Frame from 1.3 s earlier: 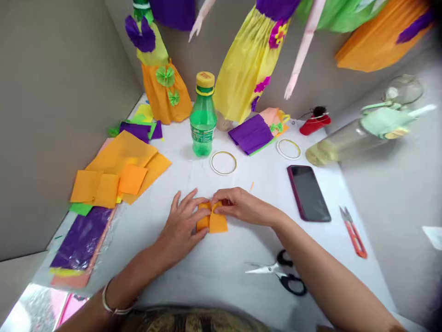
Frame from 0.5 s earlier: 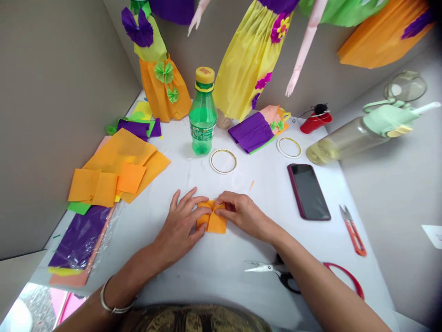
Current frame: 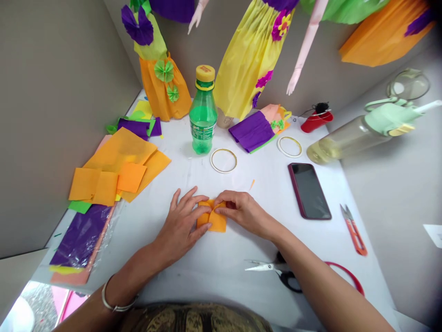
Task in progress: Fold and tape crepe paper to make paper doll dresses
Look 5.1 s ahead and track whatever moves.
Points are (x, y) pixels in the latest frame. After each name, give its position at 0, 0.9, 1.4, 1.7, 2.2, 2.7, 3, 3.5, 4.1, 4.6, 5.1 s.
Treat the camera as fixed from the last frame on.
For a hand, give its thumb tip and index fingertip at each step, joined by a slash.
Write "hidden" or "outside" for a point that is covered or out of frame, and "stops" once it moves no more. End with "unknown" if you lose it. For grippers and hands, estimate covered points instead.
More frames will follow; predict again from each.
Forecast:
left hand: (209, 221)/(210, 214) (206, 220)/(210, 213) (206, 220)/(205, 211) (206, 220)/(204, 210) (205, 220)/(205, 210) (204, 219)/(205, 203) (205, 218)/(205, 202) (204, 222)/(205, 204) (200, 224)/(202, 227) (191, 224)/(199, 227) (195, 224)/(200, 229)
right hand: (218, 210)/(214, 211) (217, 211)/(214, 209) (224, 222)/(204, 203) (225, 221)/(204, 202) (226, 209)/(216, 192) (228, 223)/(222, 223) (224, 230)/(213, 224) (220, 235)/(212, 229) (220, 231)/(213, 232) (216, 230)/(214, 235) (220, 228)/(215, 232)

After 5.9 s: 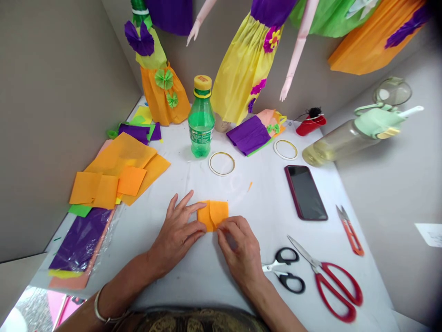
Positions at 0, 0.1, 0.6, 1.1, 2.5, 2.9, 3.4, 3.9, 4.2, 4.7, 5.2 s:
left hand: (199, 226)/(203, 232) (200, 226)/(203, 233) (201, 226)/(204, 232) (206, 229)/(205, 229) (207, 226)/(207, 226) (209, 229)/(208, 226) (204, 228)/(204, 223) (208, 213)/(206, 202) (208, 210)/(207, 202) (204, 201)/(200, 200) (209, 218)/(213, 219)
right hand: (223, 230)/(218, 233) (227, 229)/(223, 233) (223, 230)/(220, 234) (223, 230)/(220, 233) (220, 231)/(217, 235) (218, 231)/(214, 235) (217, 232)/(212, 233) (223, 252)/(207, 237) (221, 253)/(209, 233) (215, 247)/(205, 234) (214, 248)/(205, 234)

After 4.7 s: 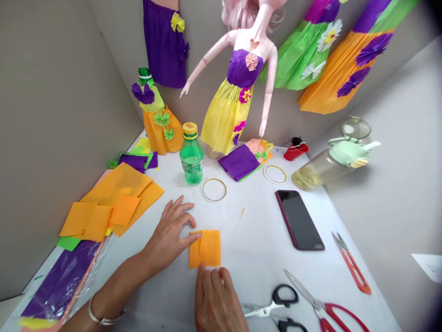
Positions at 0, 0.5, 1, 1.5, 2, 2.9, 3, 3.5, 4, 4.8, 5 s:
white double-sided tape roll: (214, 190) (214, 190) (214, 190) (214, 190) (214, 190) (237, 207) (239, 212) (239, 233) (244, 239) (229, 245) (229, 249)
left hand: (195, 231)/(191, 229) (199, 249)/(202, 252) (199, 257)/(203, 251) (200, 255)/(203, 250) (197, 255)/(202, 253) (194, 255)/(201, 252) (195, 254)/(201, 251) (223, 258)/(224, 240) (224, 251)/(229, 253) (224, 262)/(224, 250) (222, 269)/(223, 261)
right hand: (205, 285)/(195, 268) (203, 286)/(195, 268) (211, 291)/(200, 265) (201, 285)/(195, 266) (257, 252)/(251, 258) (243, 225)/(242, 227) (248, 229)/(247, 229) (259, 255)/(254, 249) (260, 252)/(254, 246) (262, 256)/(247, 254) (253, 260)/(236, 255)

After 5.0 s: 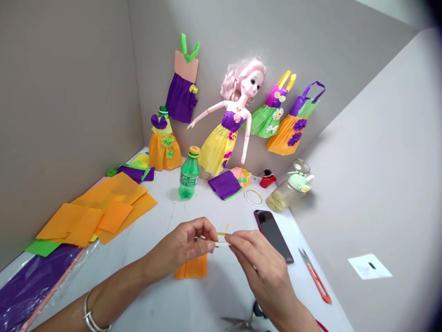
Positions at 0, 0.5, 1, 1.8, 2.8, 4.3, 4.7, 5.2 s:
white double-sided tape roll: (220, 240) (219, 239) (220, 245) (220, 220) (224, 226) (173, 218) stops
black-handled scissors: (249, 323) (249, 323) (249, 323) (249, 323) (224, 254) (238, 245) stops
small white tape strip: hidden hidden hidden hidden hidden (192, 254) (189, 245) (192, 263)
left hand: (217, 245)/(216, 245) (206, 231)/(206, 235) (223, 248)/(220, 248) (208, 215)/(206, 218) (210, 222)/(208, 227) (190, 251)/(186, 255) (188, 243)/(184, 247) (180, 255)/(180, 246)
right hand: (238, 246)/(226, 239) (231, 246)/(227, 248) (235, 247)/(225, 250) (287, 321)/(262, 302) (231, 261)/(210, 257) (213, 267)/(210, 259) (190, 247)/(190, 249) (197, 263)/(195, 272)

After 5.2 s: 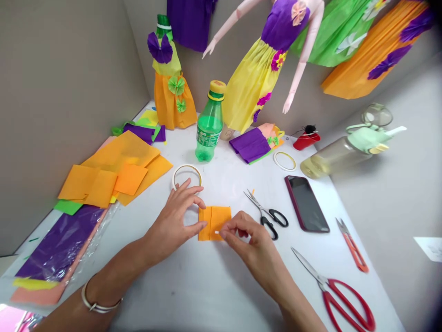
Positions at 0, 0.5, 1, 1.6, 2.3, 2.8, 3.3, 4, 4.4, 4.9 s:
white double-sided tape roll: (187, 178) (187, 178) (187, 178) (187, 178) (187, 178) (204, 173) (226, 177) (228, 176) (227, 175) (228, 184)
small white tape strip: (218, 232) (211, 239) stops
left hand: (203, 221)/(202, 212) (201, 232)/(204, 224) (202, 232)/(206, 224) (205, 232)/(205, 222) (203, 232)/(206, 222) (200, 186)/(201, 184) (213, 183)/(214, 181) (211, 187)/(213, 191) (214, 192)/(215, 198) (219, 199)/(216, 202)
right hand: (223, 231)/(222, 240) (217, 235)/(214, 243) (217, 236)/(214, 242) (215, 236)/(213, 239) (222, 233)/(222, 243) (226, 210)/(223, 188) (235, 186)/(228, 190) (231, 191)/(222, 190) (230, 190)/(221, 189) (236, 191)/(224, 188)

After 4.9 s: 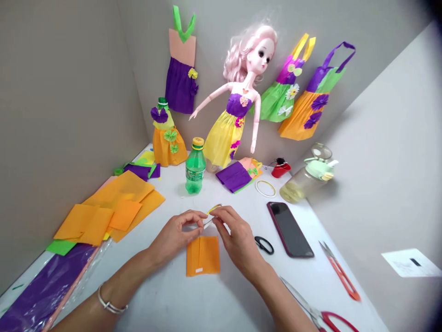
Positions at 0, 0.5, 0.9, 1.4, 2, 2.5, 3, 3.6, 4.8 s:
white double-sided tape roll: (213, 214) (210, 213) (208, 207) (215, 210) (217, 215) (207, 205) (194, 206) stops
black-handled scissors: (260, 243) (250, 239) (250, 236) (219, 237) (215, 240) (252, 234) (241, 229) stops
small white tape strip: hidden hidden hidden hidden hidden hidden (189, 229) (203, 237) (200, 239)
left hand: (204, 228)/(202, 231) (200, 215)/(196, 220) (196, 211)/(193, 213) (199, 215)/(196, 216) (203, 220)/(199, 223) (197, 217)/(195, 219) (189, 229)/(190, 232) (197, 238)/(198, 241) (194, 239)/(194, 242)
right hand: (218, 220)/(208, 217) (259, 248)/(250, 235) (255, 249)/(247, 233) (226, 241)/(211, 244) (220, 252)/(204, 242) (241, 242)/(237, 226) (240, 237)/(232, 232) (210, 231)/(206, 236) (207, 237)/(206, 238)

